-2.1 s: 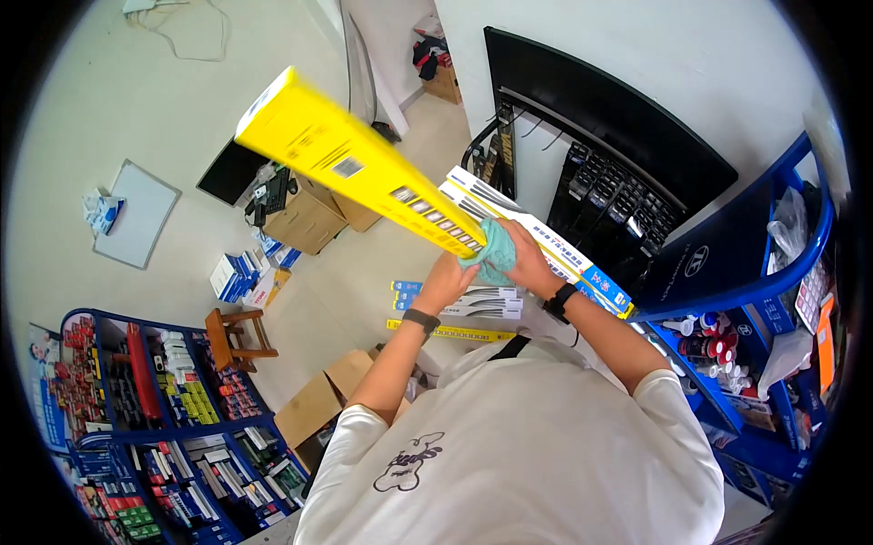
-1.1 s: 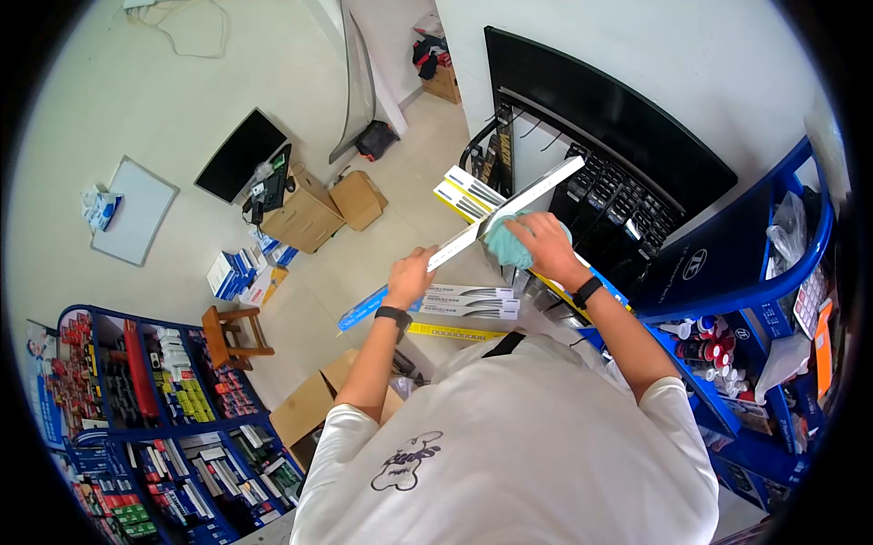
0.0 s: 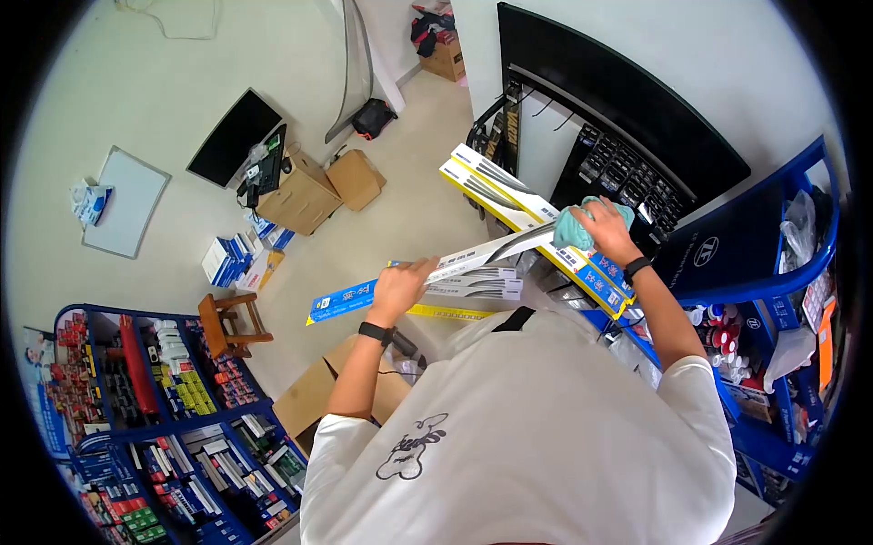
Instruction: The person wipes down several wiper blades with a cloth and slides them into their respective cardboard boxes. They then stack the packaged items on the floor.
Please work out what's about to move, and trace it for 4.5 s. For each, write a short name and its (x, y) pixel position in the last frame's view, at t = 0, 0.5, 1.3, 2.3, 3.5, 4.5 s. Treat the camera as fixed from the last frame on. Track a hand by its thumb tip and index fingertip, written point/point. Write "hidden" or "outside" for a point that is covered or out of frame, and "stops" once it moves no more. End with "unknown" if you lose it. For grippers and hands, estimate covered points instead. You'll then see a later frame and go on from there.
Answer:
long yellow, white and blue wiper blade box: (467, 259) (487, 253) (486, 238) (478, 250) (481, 250) (468, 247)
green cleaning cloth: (584, 225) (542, 238) (526, 244) (548, 240) (530, 243) (642, 180)
left hand: (425, 279)/(436, 254) (455, 269)/(464, 243) (469, 256)/(457, 233) (453, 259)/(455, 246) (467, 260)/(472, 240) (435, 263)/(436, 244)
right hand: (591, 222)/(572, 204) (539, 239)/(518, 223) (535, 249)/(504, 232) (547, 237)/(533, 222) (527, 245)/(513, 231) (656, 183)/(656, 152)

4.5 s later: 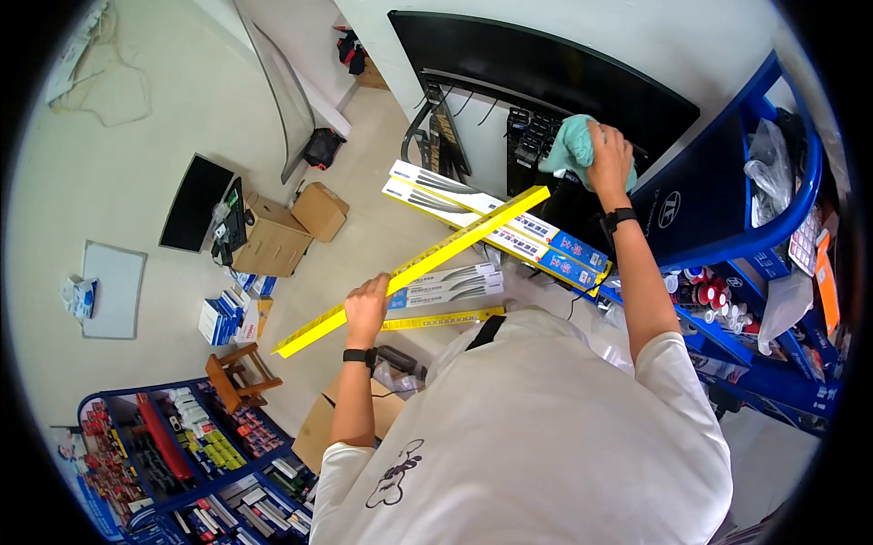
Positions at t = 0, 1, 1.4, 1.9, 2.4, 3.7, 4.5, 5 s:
long yellow, white and blue wiper blade box: (416, 267) (422, 274) (408, 287) (402, 291) (371, 257) (453, 249) (474, 262) (482, 236)
left hand: (389, 290)/(384, 272) (405, 289)/(400, 274) (395, 300)/(390, 286) (386, 295)/(390, 286) (404, 296)/(406, 280) (424, 275)/(422, 247) (442, 267)/(457, 244) (465, 233)/(482, 217)
right hand: (598, 150)/(589, 118) (505, 241)/(495, 224) (473, 268)/(463, 257) (447, 276)/(446, 272) (432, 278)/(436, 267) (497, 279)/(482, 262) (548, 279)/(543, 259) (557, 280)/(558, 254)

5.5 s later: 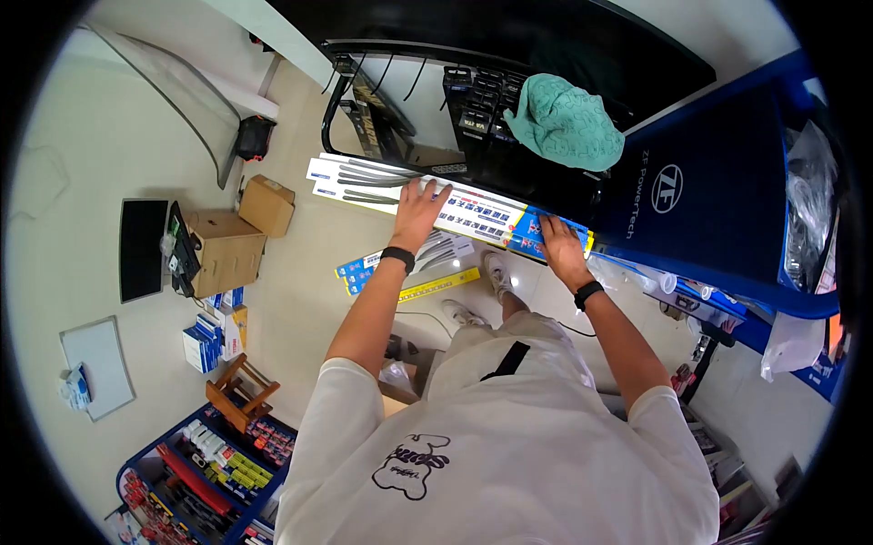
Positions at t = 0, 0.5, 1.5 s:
right hand: (543, 241)/(542, 212) (547, 234)/(548, 207) (554, 225)/(547, 203)

